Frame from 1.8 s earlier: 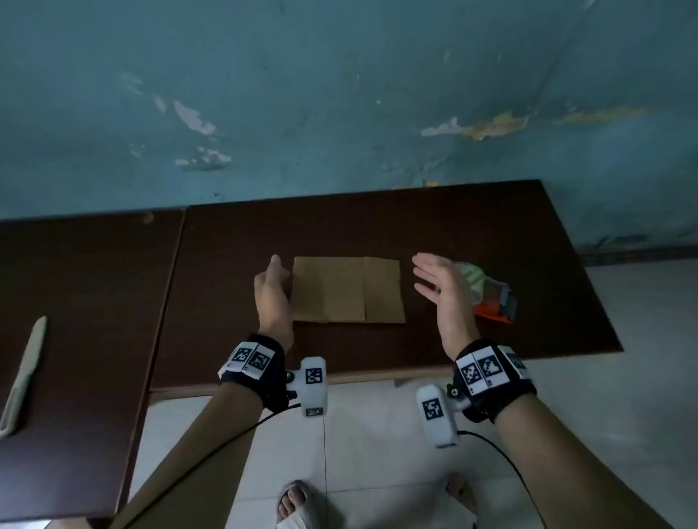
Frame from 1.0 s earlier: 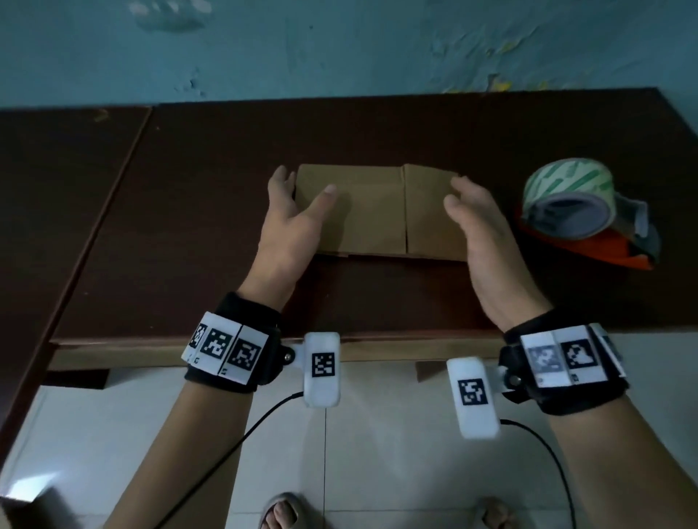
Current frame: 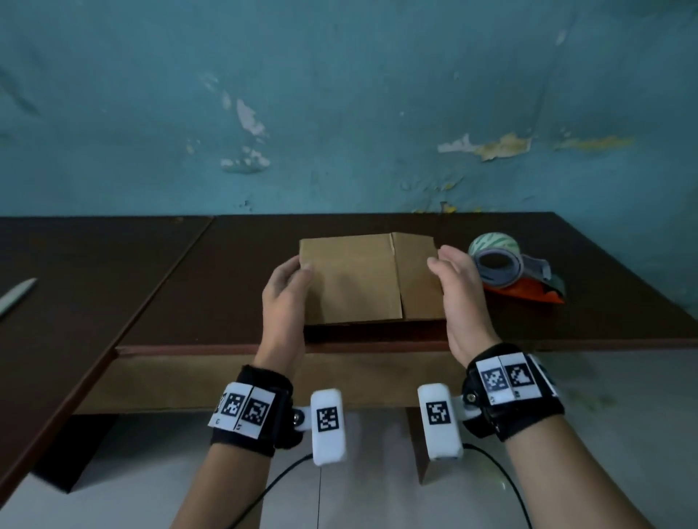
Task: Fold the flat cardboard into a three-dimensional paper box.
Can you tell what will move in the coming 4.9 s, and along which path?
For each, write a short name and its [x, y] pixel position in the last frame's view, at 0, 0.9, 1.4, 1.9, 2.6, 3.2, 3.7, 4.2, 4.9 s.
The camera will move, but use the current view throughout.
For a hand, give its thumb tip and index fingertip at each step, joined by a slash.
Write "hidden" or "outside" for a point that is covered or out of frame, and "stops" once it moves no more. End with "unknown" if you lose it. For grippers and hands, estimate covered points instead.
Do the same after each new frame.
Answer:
brown cardboard box: [371, 279] [382, 298] [393, 302] [389, 300] [387, 302] [382, 295] stops
left hand: [309, 268]/[306, 258] [303, 252]/[327, 228] [327, 258]/[334, 241] [339, 268]/[363, 247] [338, 286]/[371, 261] [335, 266]/[353, 247] [336, 268]/[374, 252] [344, 281]/[365, 245] [336, 283]/[360, 236]
right hand: [432, 260]/[442, 245] [456, 257]/[437, 239] [456, 260]/[441, 242] [454, 267]/[442, 260] [455, 266]/[436, 267] [449, 265]/[427, 282] [444, 260]/[421, 257] [443, 264]/[420, 264] [441, 270]/[411, 254]

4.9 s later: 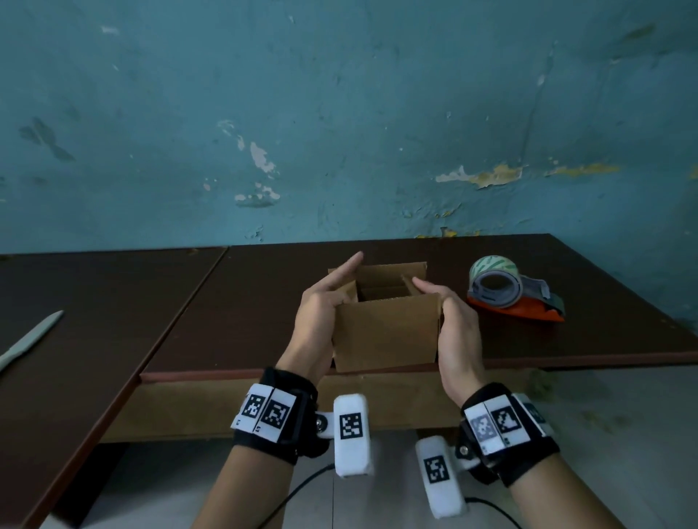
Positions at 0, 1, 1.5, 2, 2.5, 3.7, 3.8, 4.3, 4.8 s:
brown cardboard box: [386, 319] [382, 319] [383, 315] [382, 323] [387, 328] [378, 330] [380, 319] stops
left hand: [347, 307]/[368, 262] [360, 276]/[346, 264] [360, 282]/[349, 265] [356, 294]/[346, 287] [361, 293]/[348, 299] [353, 285]/[349, 287] [353, 276]/[351, 278] [355, 278]/[347, 273] [355, 270]/[356, 278]
right hand: [444, 291]/[415, 277] [410, 301]/[405, 298] [424, 289]/[435, 264] [414, 297]/[405, 270] [416, 292]/[407, 295] [416, 289]/[398, 288] [421, 280]/[403, 280] [417, 283]/[396, 280] [411, 272]/[395, 274]

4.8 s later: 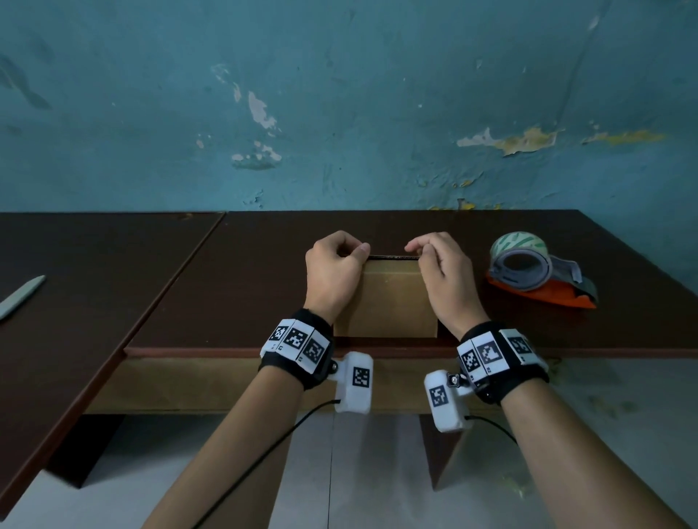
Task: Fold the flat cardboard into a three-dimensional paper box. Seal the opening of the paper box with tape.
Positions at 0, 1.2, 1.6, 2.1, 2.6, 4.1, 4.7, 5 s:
orange tape dispenser with tape roll: [539, 272] [539, 272] [539, 272] [539, 272] [539, 272] [396, 216] [393, 224] [381, 231]
left hand: [364, 243]/[365, 252] [369, 265]/[381, 262] [371, 275]/[363, 258] [360, 276]/[365, 260] [358, 274]/[363, 260] [371, 274]/[368, 264] [326, 240]/[350, 259] [332, 267]/[344, 265]
right hand: [428, 247]/[409, 249] [389, 299]/[396, 270] [415, 277]/[403, 268] [416, 282]/[414, 271] [463, 229]/[469, 210] [412, 238]/[414, 220] [406, 257]/[412, 229] [405, 261]/[406, 238]

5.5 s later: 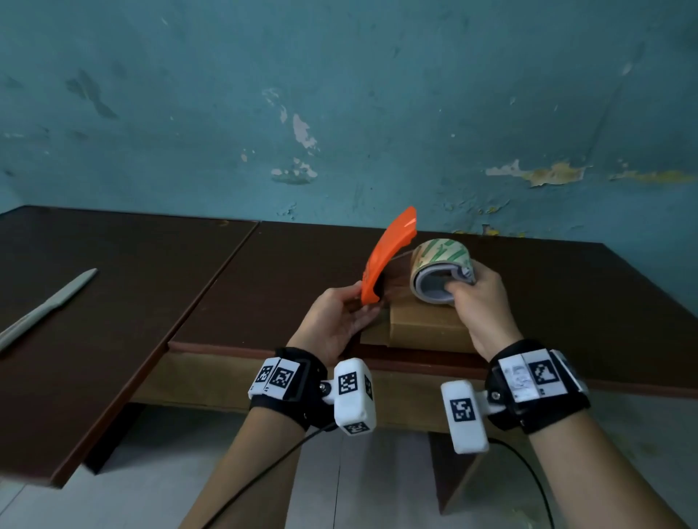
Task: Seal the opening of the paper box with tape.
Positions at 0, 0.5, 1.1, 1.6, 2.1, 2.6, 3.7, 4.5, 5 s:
brown cardboard box: [425, 322] [425, 322] [425, 322] [425, 322] [425, 322] [425, 322] [425, 322] [433, 324] [440, 324]
orange tape dispenser with tape roll: [417, 262] [442, 258] [447, 249] [434, 255] [430, 267] [439, 266] [450, 267] [445, 267] [444, 267]
left hand: [363, 289]/[373, 286] [379, 300]/[391, 290] [378, 279]/[391, 281] [376, 293]/[385, 287] [367, 310]/[377, 304] [374, 311]/[388, 305] [379, 309]/[386, 310] [379, 305]/[362, 283] [430, 309]/[384, 278]
right hand: [445, 284]/[436, 264] [471, 272]/[458, 256] [473, 264]/[465, 250] [442, 284]/[447, 269] [453, 282]/[452, 266] [466, 276]/[464, 263] [469, 279]/[476, 262] [469, 279]/[474, 262] [469, 281]/[470, 262]

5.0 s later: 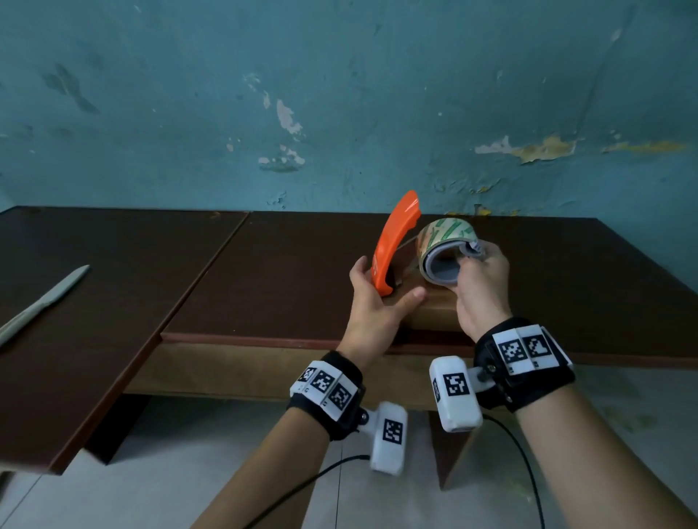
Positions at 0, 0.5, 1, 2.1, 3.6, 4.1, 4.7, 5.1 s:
orange tape dispenser with tape roll: [423, 245] [423, 245] [438, 247] [489, 255] [489, 255] [480, 242] [496, 245] [496, 248]
left hand: [416, 290]/[372, 261] [426, 303]/[374, 255] [417, 306]/[384, 266] [428, 296]/[415, 274] [416, 288]/[421, 265] [419, 293]/[421, 272] [468, 320]/[429, 257] [477, 311]/[429, 252]
right hand: [456, 261]/[457, 241] [458, 271]/[445, 247] [480, 270]/[470, 245] [534, 263]/[518, 239] [534, 266]/[522, 239] [477, 254]/[482, 239] [502, 259]/[500, 244] [492, 257]/[494, 249]

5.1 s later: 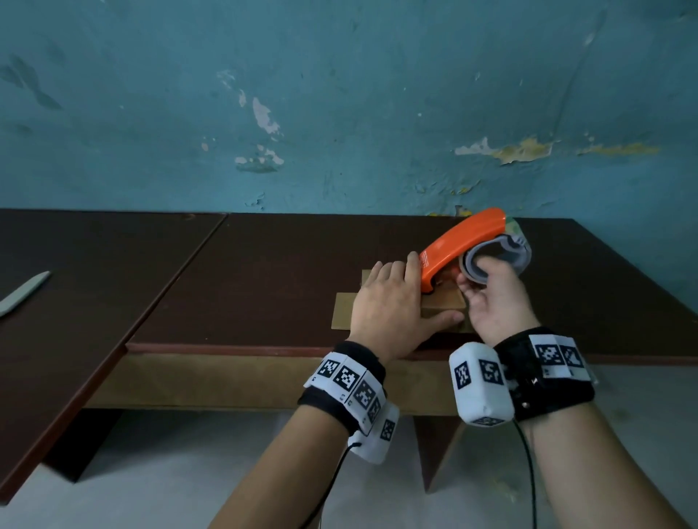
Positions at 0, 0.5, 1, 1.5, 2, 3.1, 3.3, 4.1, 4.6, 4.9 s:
brown cardboard box: [410, 301] [411, 301] [412, 302] [411, 302] [411, 302] [412, 301] [412, 301] [412, 301] [411, 301] [392, 296]
orange tape dispenser with tape roll: [476, 249] [470, 241] [493, 244] [484, 238] [490, 243] [520, 244] [515, 250] [515, 246] [512, 244] [500, 242]
left hand: [458, 314]/[409, 253] [455, 316]/[404, 254] [456, 316]/[407, 260] [466, 311]/[426, 249] [462, 324]/[421, 256] [461, 327]/[442, 259] [463, 326]/[442, 260] [464, 342]/[456, 260] [453, 320]/[439, 267] [434, 317]/[424, 265]
right hand: [471, 258]/[473, 250] [478, 255]/[470, 252] [506, 262]/[503, 257] [501, 250]/[499, 244] [495, 258]/[490, 260] [539, 267]/[540, 262] [542, 277]/[535, 273] [508, 261]/[503, 270] [509, 257]/[503, 264] [498, 261]/[494, 266]

